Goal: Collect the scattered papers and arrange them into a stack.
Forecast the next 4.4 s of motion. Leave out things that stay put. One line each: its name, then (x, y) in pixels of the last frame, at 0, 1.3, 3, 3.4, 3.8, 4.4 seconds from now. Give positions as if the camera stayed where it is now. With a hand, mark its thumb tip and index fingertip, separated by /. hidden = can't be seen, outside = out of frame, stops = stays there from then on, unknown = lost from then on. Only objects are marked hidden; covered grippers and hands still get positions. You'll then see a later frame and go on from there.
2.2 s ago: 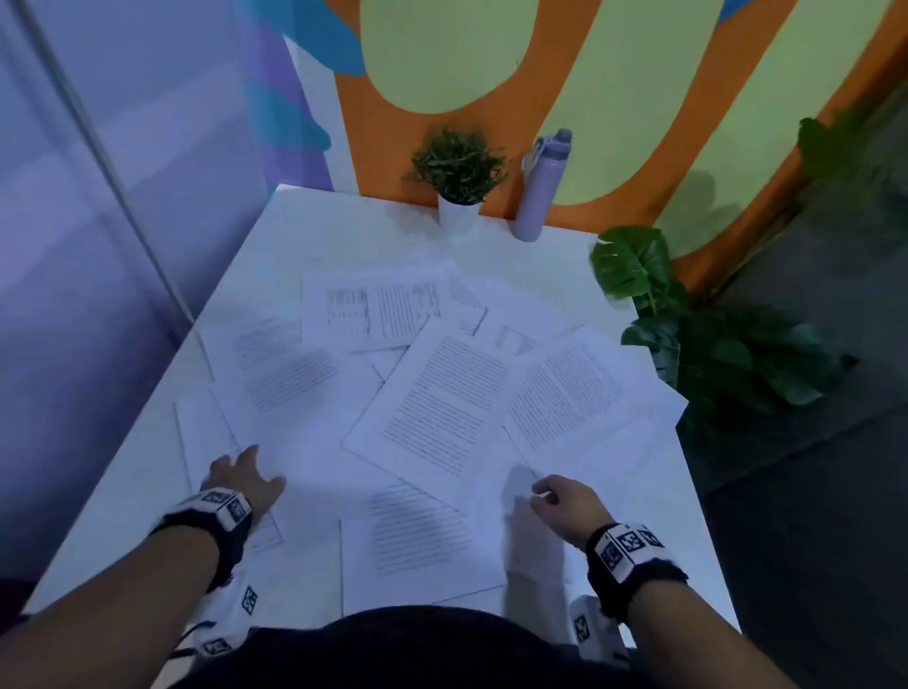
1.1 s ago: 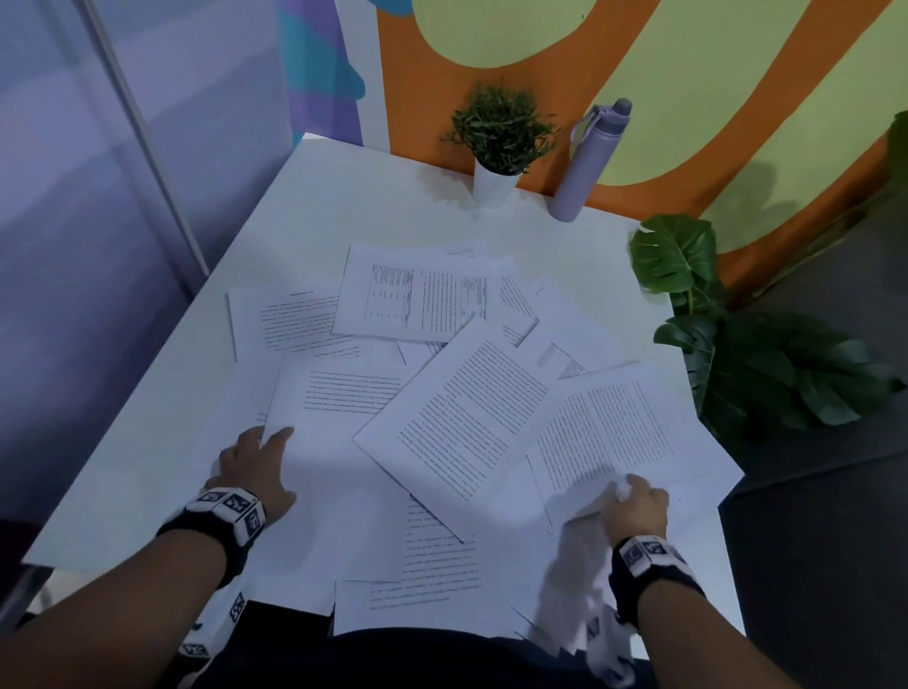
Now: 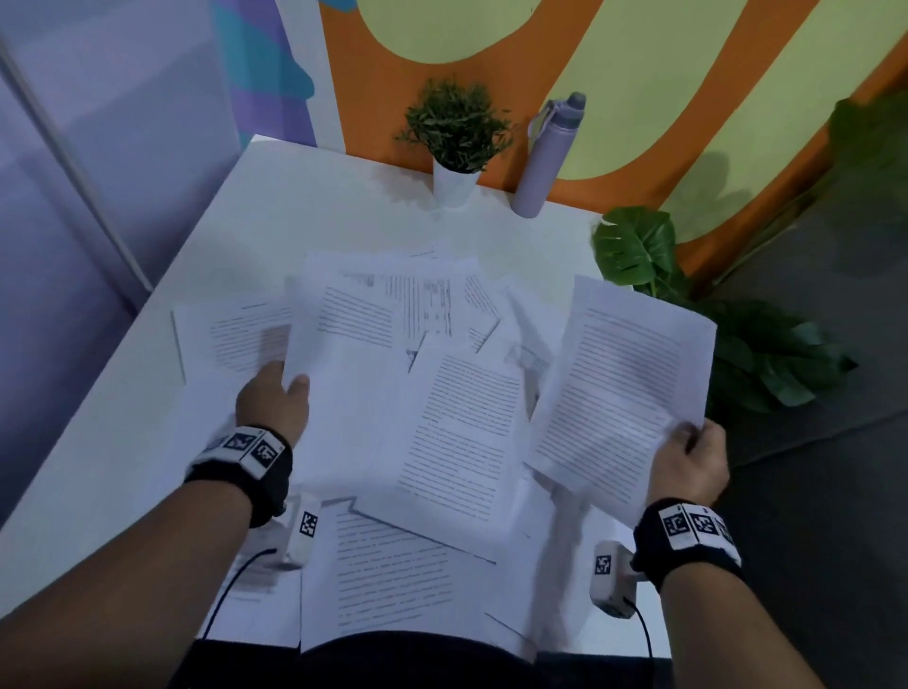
first stack of printed papers: (345, 391) (303, 468) (329, 451) (361, 508) (266, 463) (288, 422)
printed text sheet: (617, 395) (538, 450) (526, 489) (516, 487) (546, 447) (480, 488)
left hand: (299, 374)/(293, 370) (233, 463)/(211, 456) (259, 437)/(250, 437) (303, 503)/(295, 487) (195, 489)/(173, 477) (166, 455)/(184, 447)
right hand: (694, 424)/(683, 421) (601, 456)/(616, 427) (607, 500)/(595, 481) (581, 502)/(575, 490) (610, 468)/(606, 451) (540, 481)/(540, 471)

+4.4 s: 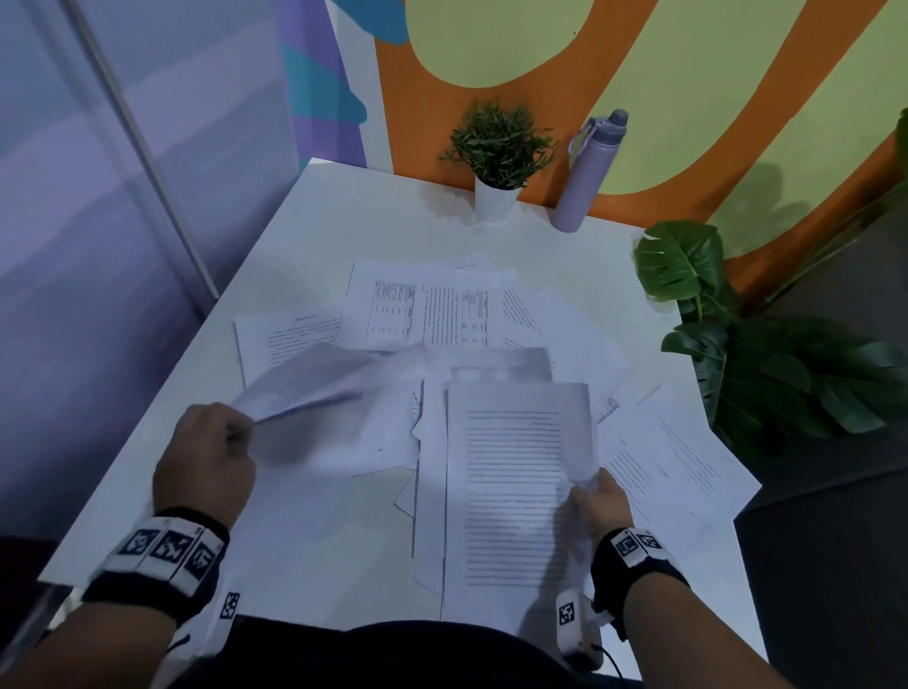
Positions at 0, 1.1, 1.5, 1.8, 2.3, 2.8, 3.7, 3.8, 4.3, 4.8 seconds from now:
first stack of printed papers: (333, 419) (435, 479) (408, 478) (414, 481) (411, 481) (435, 476) (424, 459) (427, 410) (462, 383) (464, 379)
printed text sheet: (514, 497) (451, 485) (420, 483) (425, 484) (424, 482) (419, 540) hidden hidden hidden hidden
left hand: (228, 443)/(243, 436) (368, 462)/(353, 423) (327, 458)/(316, 442) (352, 493)/(313, 452) (355, 468)/(315, 443) (335, 502)/(321, 456) (358, 454)/(355, 407) (362, 421)/(358, 389) (396, 382)/(381, 357) (406, 351)/(383, 309)
right hand: (575, 493)/(575, 483) (628, 515)/(661, 501) (613, 532)/(645, 496) (622, 500)/(659, 473) (675, 399)/(674, 396) (577, 379)/(576, 392) (479, 471)/(489, 432) (488, 435)/(492, 404) (507, 400)/(529, 356) (546, 378)/(587, 307)

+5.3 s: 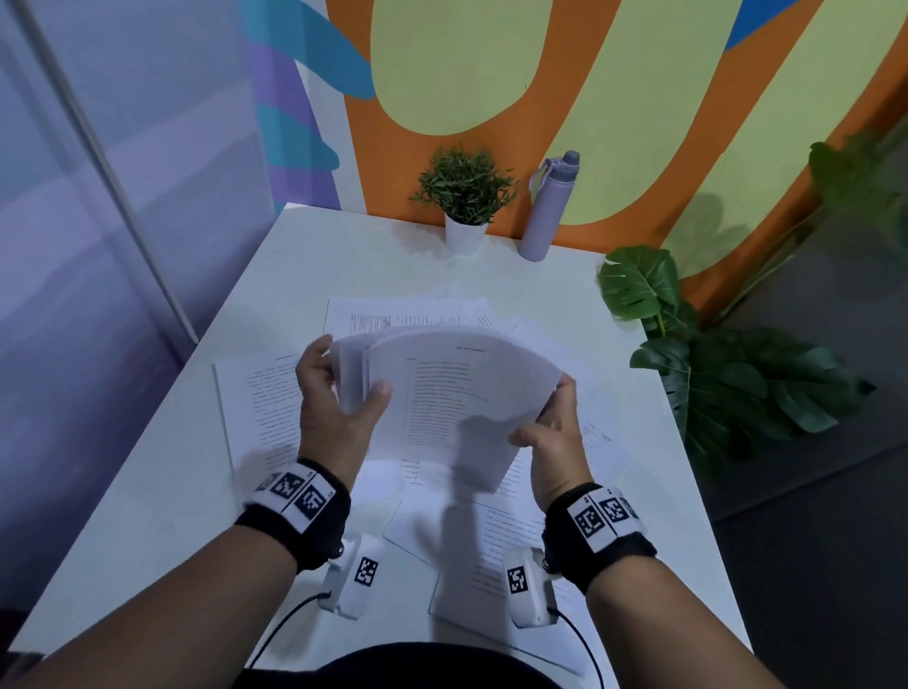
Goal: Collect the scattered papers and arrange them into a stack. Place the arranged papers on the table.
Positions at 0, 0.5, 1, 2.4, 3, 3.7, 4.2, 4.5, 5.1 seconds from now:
first stack of printed papers: (447, 402) (442, 408) (444, 408) (265, 507) (485, 459) (631, 535) (629, 520) stops
second stack of printed papers: (468, 519) (468, 519) (468, 519) (405, 433) (404, 451) (404, 451) (404, 451) (404, 453) (445, 492)
left hand: (386, 384)/(336, 340) (371, 416)/(358, 373) (386, 420)/(375, 388) (193, 532)/(187, 508) (433, 445)/(431, 431) (415, 553)/(408, 507) (260, 501)/(223, 469) (208, 546)/(157, 494) (151, 506)/(160, 478)
right hand: (518, 439)/(527, 375) (501, 427)/(504, 389) (488, 429)/(497, 389) (431, 509)/(435, 467) (552, 466)/(552, 450) (668, 520)/(685, 487) (478, 475)/(486, 460) (467, 478)/(469, 466) (521, 503)/(518, 499)

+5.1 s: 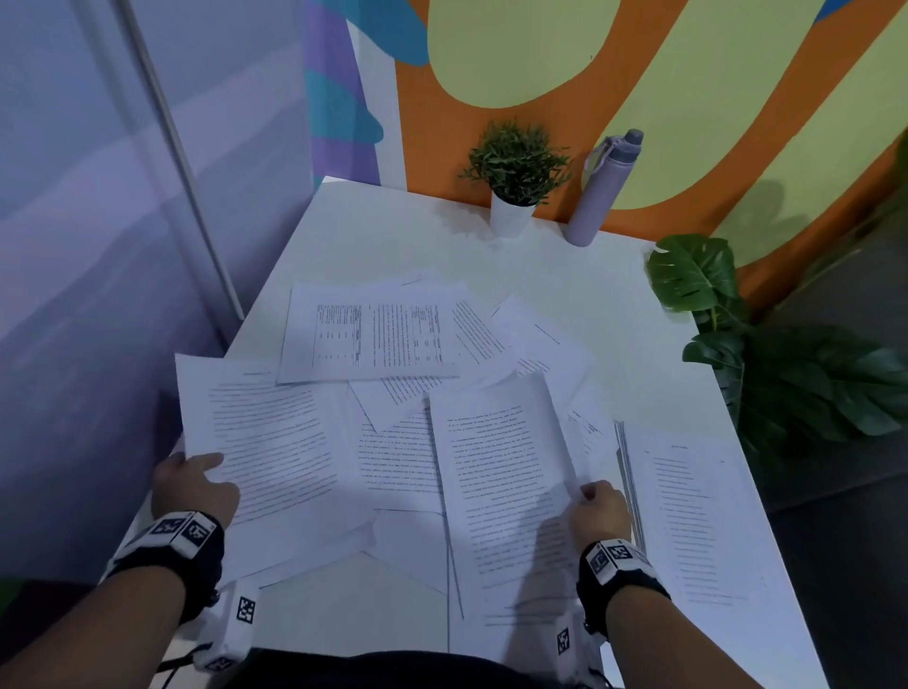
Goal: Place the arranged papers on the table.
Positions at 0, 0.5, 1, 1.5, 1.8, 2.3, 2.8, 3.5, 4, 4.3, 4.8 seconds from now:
second stack of printed papers: (499, 483) (517, 454) (463, 435) (502, 463) (500, 475) (510, 448) (488, 489) (505, 473) (524, 460) (439, 467) (392, 418)
printed sheet with tables: (376, 334) (376, 334) (376, 334) (376, 334) (363, 382) (359, 415) (360, 457) (398, 452) (368, 391) (429, 460) (382, 398)
left hand: (212, 488)/(218, 459) (142, 410)/(173, 377) (371, 420)/(383, 394) (390, 491)/(402, 453) (401, 535)/(420, 503) (369, 487)/(363, 442) (330, 492)/(306, 418) (358, 449)/(345, 463) (316, 394)/(286, 347) (377, 464)/(373, 460) (349, 420)/(332, 390)
right hand: (584, 499)/(579, 494) (578, 443)/(578, 436) (525, 434)/(530, 434) (572, 480)/(567, 467) (562, 487)/(566, 467) (578, 478)/(573, 466) (555, 488)/(554, 481) (574, 506)/(572, 478) (597, 476)/(590, 446) (519, 482)/(511, 457) (523, 495)/(525, 484)

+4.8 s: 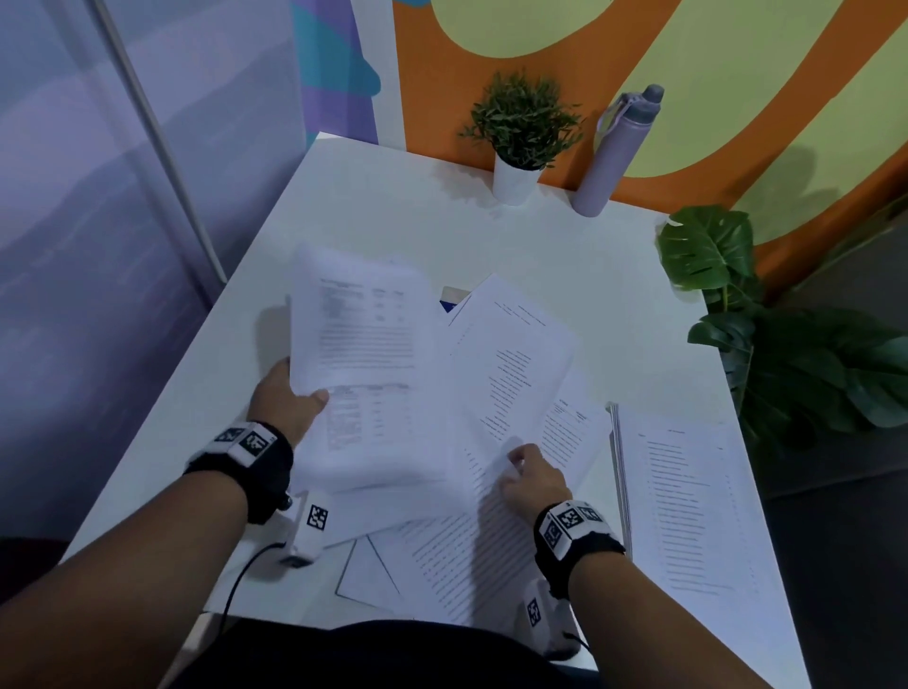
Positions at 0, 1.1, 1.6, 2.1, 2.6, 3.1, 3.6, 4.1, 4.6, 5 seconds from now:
second stack of printed papers: (376, 391) (377, 386) (348, 272) (421, 487) (451, 468) (453, 477) (533, 441) (466, 447) (457, 455) (483, 352)
printed sheet with tables: (366, 369) (373, 374) (354, 301) (417, 476) hidden hidden hidden hidden hidden hidden
left hand: (325, 392)/(310, 359) (320, 384)/(300, 364) (272, 304)/(269, 286) (357, 460)/(357, 439) (388, 482)/(360, 428) (397, 466)/(400, 436) (415, 422)/(426, 385) (366, 425)/(371, 411) (404, 436)/(400, 412) (401, 380)/(411, 356)
right hand: (507, 475)/(511, 463) (565, 425)/(554, 422) (629, 369)/(631, 353) (626, 355)/(657, 316) (561, 489)/(578, 464) (513, 470)/(532, 452) (594, 463)/(604, 448) (549, 440)/(567, 418) (529, 465)/(522, 444) (535, 394)/(544, 360)

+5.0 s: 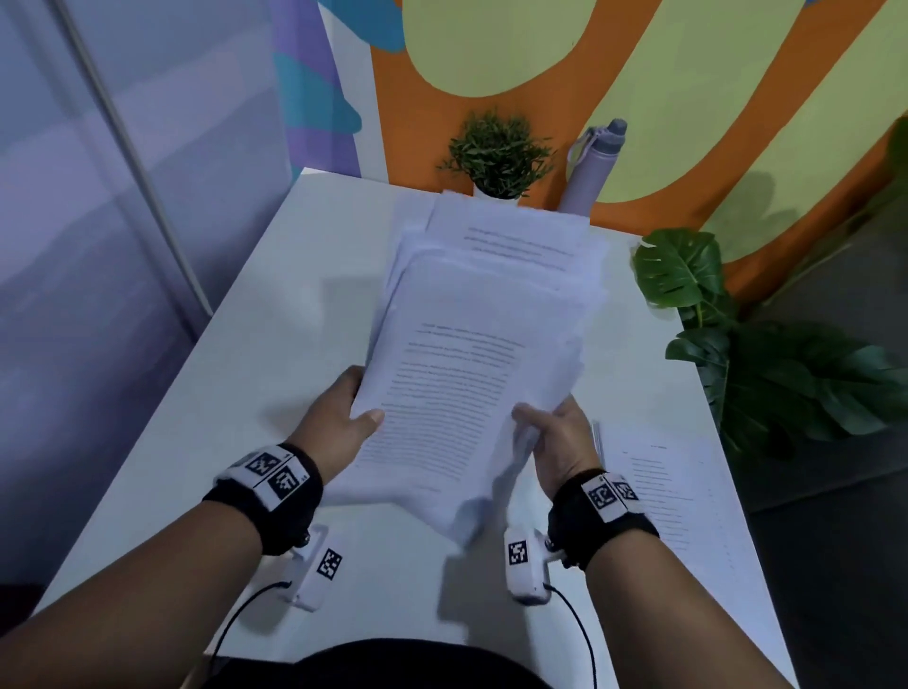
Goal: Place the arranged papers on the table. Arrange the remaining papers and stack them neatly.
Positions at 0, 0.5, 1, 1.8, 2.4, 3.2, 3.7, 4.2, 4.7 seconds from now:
first stack of printed papers: (674, 511) (674, 511) (674, 511) (674, 511) (674, 511) (674, 511) (674, 511) (669, 532) (552, 473)
second stack of printed papers: (461, 376) (469, 378) (458, 388) (448, 400) (447, 402) (449, 398) (476, 414) (443, 477) (399, 473)
left hand: (381, 407)/(390, 383) (394, 411)/(384, 374) (387, 376)/(387, 347) (386, 417)/(371, 373) (411, 412)/(394, 383) (375, 413)/(368, 362) (404, 413)/(409, 393) (392, 473)/(389, 453) (350, 480)/(339, 469)
right hand: (514, 415)/(521, 381) (527, 405)/(537, 363) (542, 401)/(581, 331) (516, 426)/(517, 368) (502, 417)/(520, 368) (519, 412)/(543, 343) (545, 389)/(553, 355) (694, 566)/(742, 554) (622, 480)/(618, 477)

